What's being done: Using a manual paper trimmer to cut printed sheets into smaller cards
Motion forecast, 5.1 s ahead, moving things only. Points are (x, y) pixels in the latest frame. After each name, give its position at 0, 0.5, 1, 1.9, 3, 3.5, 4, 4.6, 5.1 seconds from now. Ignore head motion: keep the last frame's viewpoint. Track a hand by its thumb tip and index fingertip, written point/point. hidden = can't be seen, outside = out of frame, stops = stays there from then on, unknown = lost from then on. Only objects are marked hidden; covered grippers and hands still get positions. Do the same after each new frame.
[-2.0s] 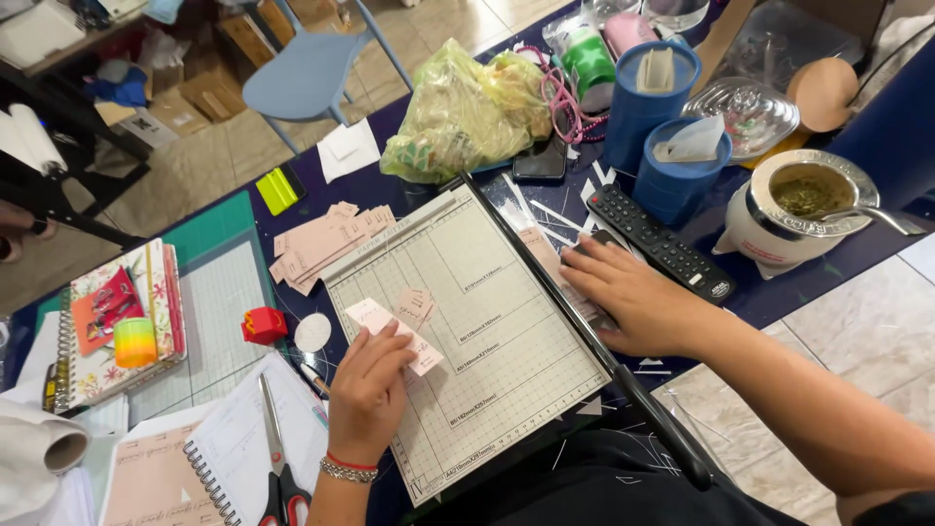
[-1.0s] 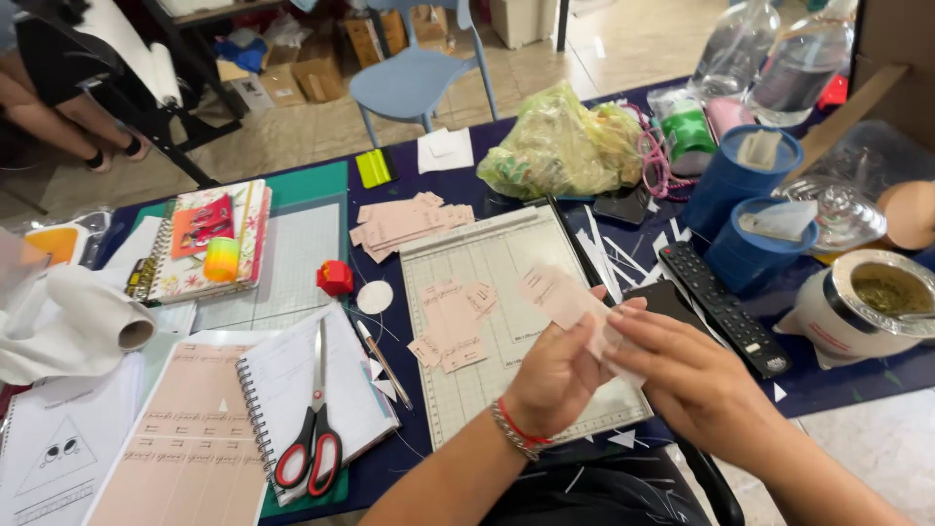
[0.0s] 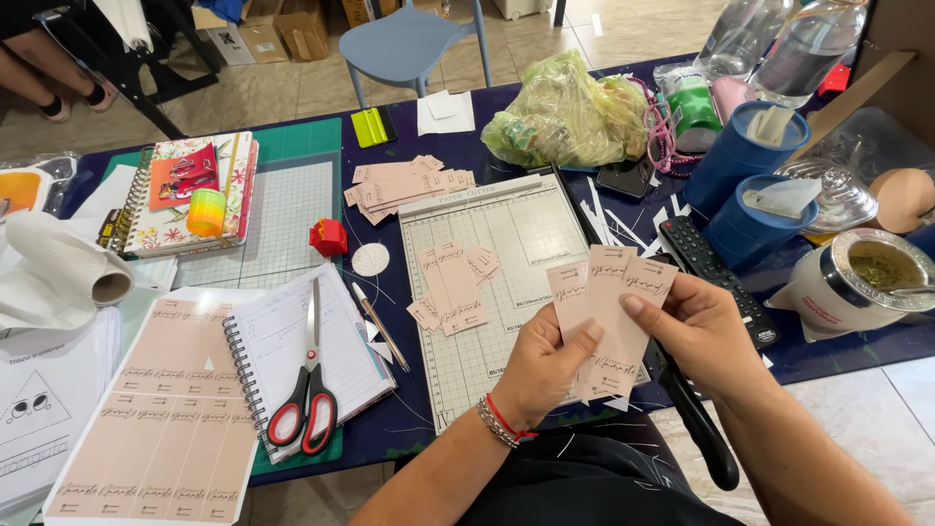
black paper trimmer blade arm: (657, 359) (657, 359) (657, 359) (643, 328) (669, 326) (655, 335) (653, 338) (651, 337) (651, 344)
pink printed card: (631, 321) (629, 313) (618, 326) (580, 283) (595, 288) stops
pink printed card: (573, 314) (562, 312) (554, 332) hidden (484, 342) stops
left hand: (603, 321)/(603, 316) (575, 320)/(584, 291) (577, 375)/(567, 316) (594, 303)/(573, 271) (611, 308)/(589, 253) stops
right hand: (612, 298)/(616, 293) (622, 281)/(626, 272) (636, 281)/(626, 262) (629, 339)/(623, 304) (703, 385)/(720, 360) (681, 391)/(701, 382) (678, 393)/(698, 384) (678, 395)/(696, 386) (680, 403)/(699, 391)

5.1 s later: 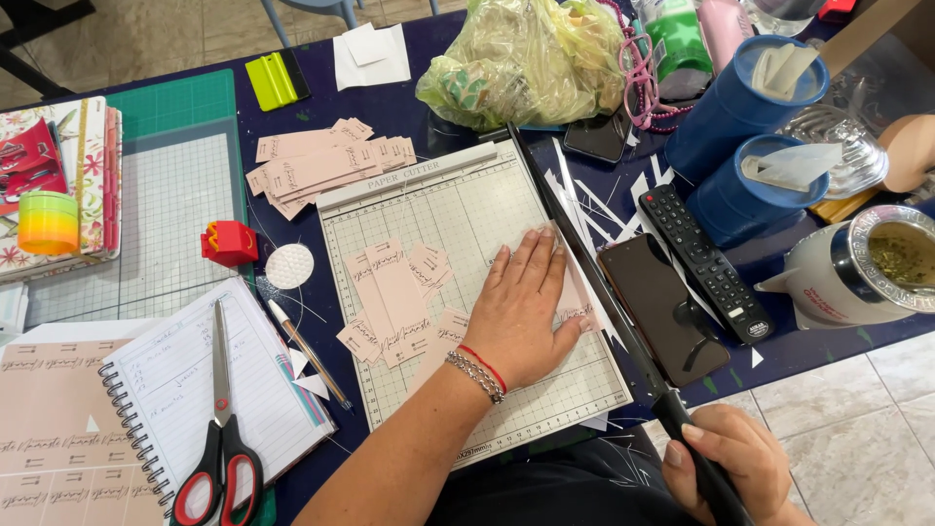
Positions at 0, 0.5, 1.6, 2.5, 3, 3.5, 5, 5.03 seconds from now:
black paper trimmer blade arm: (636, 351) (629, 352) (634, 357) (696, 275) (701, 245) (700, 259) (694, 277) (696, 275)
pink printed card: (576, 288) (576, 291) (580, 307) (535, 304) (507, 276) (507, 276) (552, 273) (555, 273)
pink printed card: hidden hidden (486, 381) (486, 381) (486, 381) (486, 381) (513, 439) (518, 441)
left hand: (591, 315)/(564, 243) (592, 318)/(566, 245) (626, 444)/(618, 360) (475, 259)/(498, 280) (583, 167)/(624, 203) (705, 432)/(752, 423) (575, 417)/(554, 291) (577, 417)/(555, 291)
right hand: (676, 443)/(699, 432) (664, 449)/(681, 435) (655, 446)/(679, 428) (781, 309)/(797, 281) (804, 248)/(805, 240) (783, 251)/(787, 248) (732, 311)/(750, 288) (732, 310)/(750, 287)

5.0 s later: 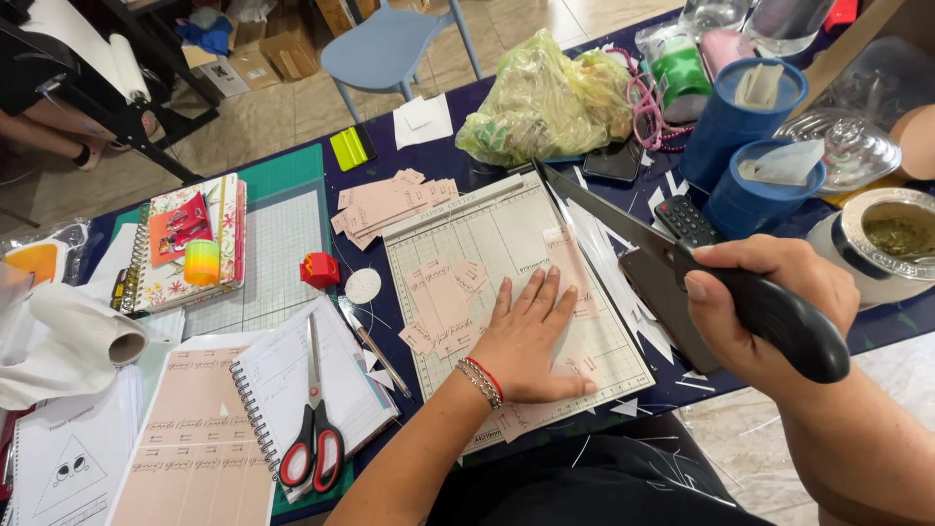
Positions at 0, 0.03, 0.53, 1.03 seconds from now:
black paper trimmer blade arm: (663, 251) (665, 250) (663, 250) (659, 299)
left hand: (596, 391)/(575, 289) (597, 389)/(575, 288) (592, 284)/(572, 236) (599, 278)/(571, 233)
right hand: (695, 274)/(711, 256) (695, 273)/(710, 255) (699, 282)/(708, 265) (708, 364)/(708, 344)

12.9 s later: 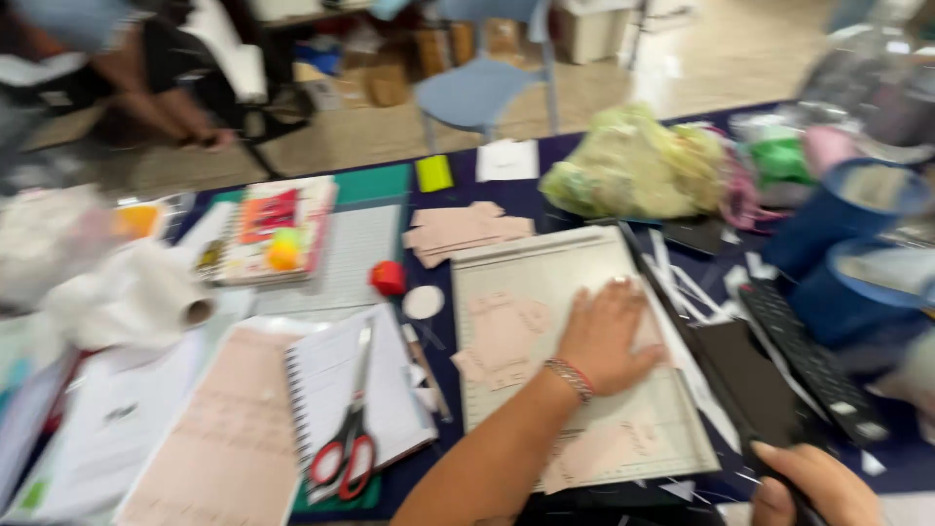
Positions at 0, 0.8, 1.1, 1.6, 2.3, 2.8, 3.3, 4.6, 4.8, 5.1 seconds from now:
black paper trimmer blade arm: (723, 402) (735, 389) (734, 389) (729, 395) (730, 400) (720, 410) (716, 413) (738, 382) stops
pink printed card: (649, 327) (660, 327) (659, 329) (656, 328) (656, 330) (656, 334) (657, 332) (642, 318) (640, 327) (606, 302)
left hand: (663, 351)/(642, 295) (673, 344)/(649, 292) (672, 344)/(648, 291) (672, 344)/(648, 291) (675, 350)/(649, 289) (674, 354)/(649, 294) (676, 357)/(649, 295) (660, 336)/(622, 279) (655, 338)/(626, 273) (594, 278)/(602, 228)
right hand: (769, 472)/(754, 441) (794, 475)/(778, 450) (787, 479)/(771, 450) (785, 485)/(773, 456) (780, 492)/(767, 460) (762, 499)/(754, 471) (749, 503)/(747, 478) (791, 460)/(786, 442) (788, 455)/(780, 436) (788, 453)/(778, 434)

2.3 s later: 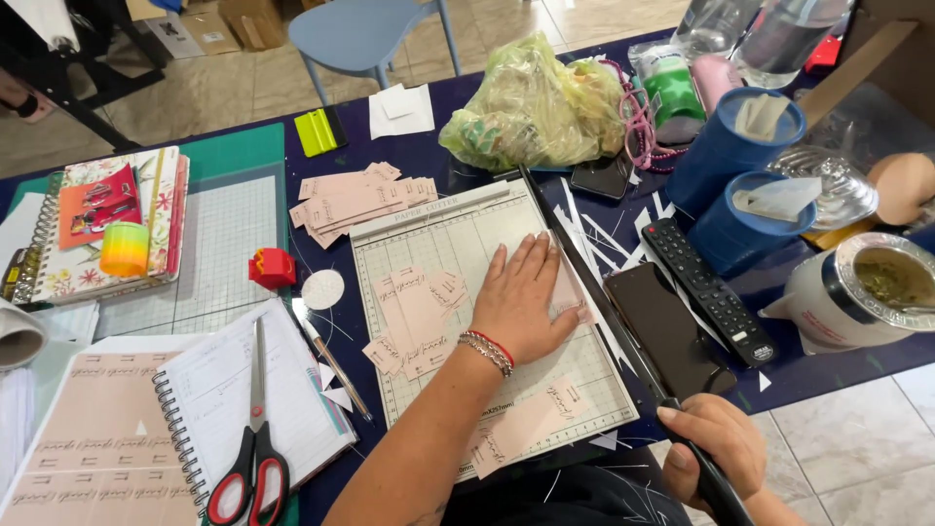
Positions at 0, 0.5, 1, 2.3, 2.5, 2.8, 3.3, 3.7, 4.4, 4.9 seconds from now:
black paper trimmer blade arm: (637, 358) (629, 367) (625, 367) (643, 343) (638, 340) (640, 340) (641, 336) (641, 346) (643, 340) (638, 339)
pink printed card: (567, 288) (567, 291) (568, 289) (552, 278) (551, 286) (513, 267) (380, 303) (381, 311) stops
left hand: (585, 307)/(557, 245) (585, 311)/(558, 250) (587, 314)/(558, 251) (570, 295)/(529, 237) (565, 298)/(533, 230) (497, 243)/(502, 186) (353, 315)/(333, 322) (367, 329)/(340, 321) (500, 514)/(480, 434) (493, 491)/(483, 460)
right hand: (684, 445)/(672, 412) (668, 451)/(661, 422) (658, 450)/(655, 427) (693, 417)/(689, 397) (690, 414)/(683, 393) (691, 411)/(681, 391) (691, 414)/(682, 390) (687, 418)/(678, 393) (685, 414)/(685, 393) (672, 420)/(684, 394)

